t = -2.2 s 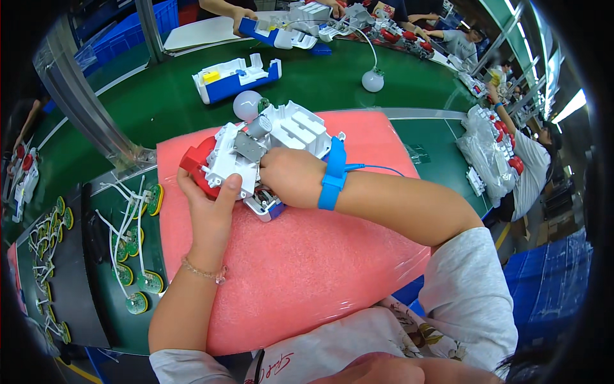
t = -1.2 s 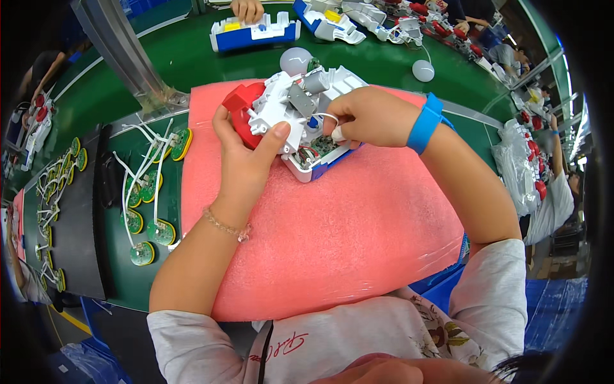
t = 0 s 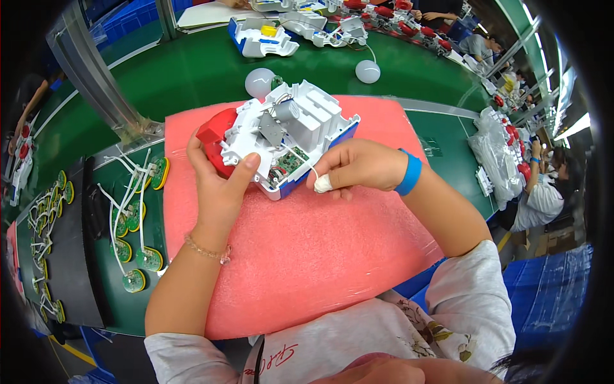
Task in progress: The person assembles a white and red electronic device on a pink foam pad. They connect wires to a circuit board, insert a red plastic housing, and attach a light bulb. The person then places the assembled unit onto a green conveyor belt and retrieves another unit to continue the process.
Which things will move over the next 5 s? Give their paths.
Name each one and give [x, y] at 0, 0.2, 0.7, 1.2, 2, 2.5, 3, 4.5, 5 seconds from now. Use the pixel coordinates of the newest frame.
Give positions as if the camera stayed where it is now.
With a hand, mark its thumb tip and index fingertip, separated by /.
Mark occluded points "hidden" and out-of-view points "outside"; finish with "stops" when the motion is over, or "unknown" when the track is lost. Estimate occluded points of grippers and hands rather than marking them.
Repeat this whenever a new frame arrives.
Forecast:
right hand: [318, 184]/[310, 189] [323, 184]/[318, 184] [325, 161]/[318, 167] [312, 164]/[303, 161] [295, 147]/[288, 144] [293, 150]/[288, 150] [297, 146]/[289, 145] [292, 158]/[286, 155] [296, 156]/[284, 153]

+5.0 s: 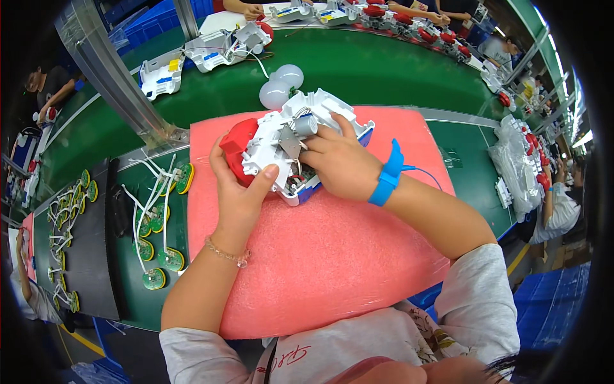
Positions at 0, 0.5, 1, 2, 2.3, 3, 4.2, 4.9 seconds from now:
white, red and blue electronic device: [293, 143] [293, 145] [293, 144] [296, 143] [303, 137] [308, 141] [316, 141] [310, 148]
green and yellow circuit board with white cable: [171, 259] [171, 259] [171, 259] [171, 259] [171, 259] [171, 259] [291, 155] [261, 124]
right hand: [319, 166]/[307, 163] [321, 171]/[308, 163] [321, 172]/[310, 165] [332, 186]/[326, 174] [338, 176]/[328, 172] [336, 196]/[325, 189] [342, 146]/[339, 138] [328, 143]/[324, 145]

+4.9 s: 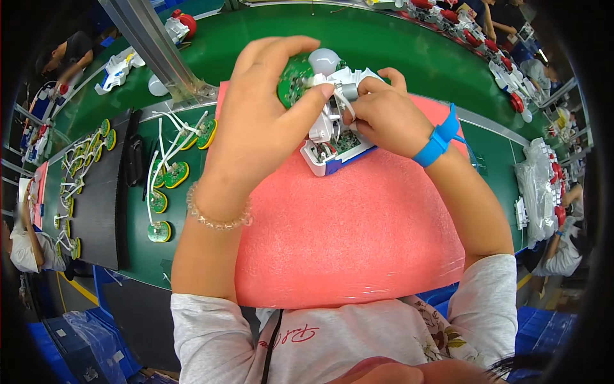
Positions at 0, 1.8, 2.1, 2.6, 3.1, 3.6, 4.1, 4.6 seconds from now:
white, red and blue electronic device: [341, 120] [334, 128] [334, 128] [337, 128] [338, 120] [343, 111] [334, 110] [367, 40]
green and yellow circuit board with white cable: [296, 82] hidden hidden hidden [318, 57] [306, 66] [278, 157] [310, 68]
left hand: [319, 87]/[313, 44] [312, 71]/[330, 57] [316, 72]/[333, 59] [328, 79]/[342, 67] [319, 84]/[333, 71] [312, 88]/[321, 75] [285, 159]/[284, 136] [291, 143]/[258, 105]
right hand: [359, 120]/[354, 121] [359, 121]/[351, 119] [358, 121]/[351, 119] [356, 125]/[346, 123] [348, 126]/[343, 123] [350, 130]/[342, 121] [370, 147]/[366, 125] [383, 78]/[390, 59]

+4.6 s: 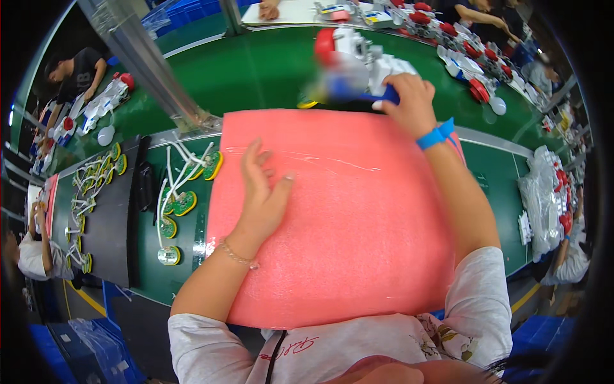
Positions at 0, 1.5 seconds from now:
white, red and blue electronic device: [363, 67] [334, 48]
green and yellow circuit board with white cable: [309, 98] [291, 61]
left hand: [291, 176]/[259, 139] [85, 236]/[69, 239]
right hand: [380, 105]/[387, 85] [347, 135]/[344, 129]

